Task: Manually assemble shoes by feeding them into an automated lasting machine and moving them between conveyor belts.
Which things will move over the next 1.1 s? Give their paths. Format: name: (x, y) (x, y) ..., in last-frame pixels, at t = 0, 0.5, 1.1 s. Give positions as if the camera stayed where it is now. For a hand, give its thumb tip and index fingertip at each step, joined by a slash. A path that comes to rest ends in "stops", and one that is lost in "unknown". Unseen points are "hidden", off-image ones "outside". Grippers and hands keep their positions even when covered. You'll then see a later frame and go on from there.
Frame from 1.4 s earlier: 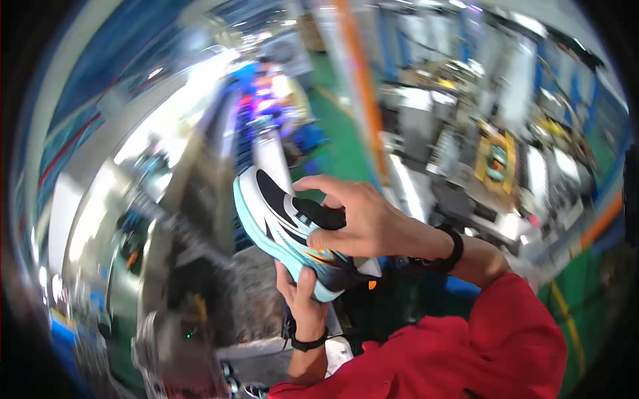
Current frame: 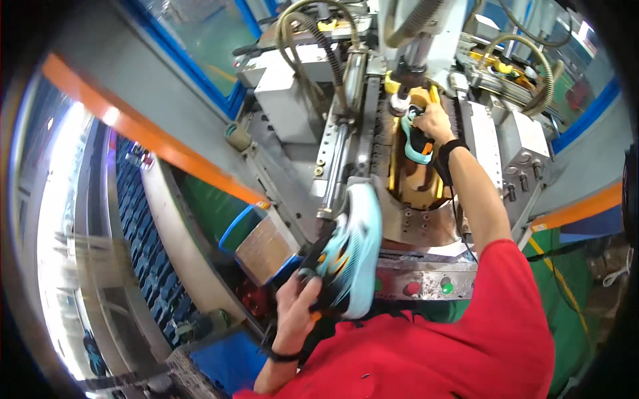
turquoise, white and black sneaker: (417, 138) (403, 156) hidden
turquoise, white and black sneaker: (346, 254) (291, 373) outside
left hand: (319, 279)/(321, 272) (298, 376)/(298, 367) outside
right hand: (418, 122)/(431, 115) (359, 256)/(358, 254) (275, 266)/(270, 262)

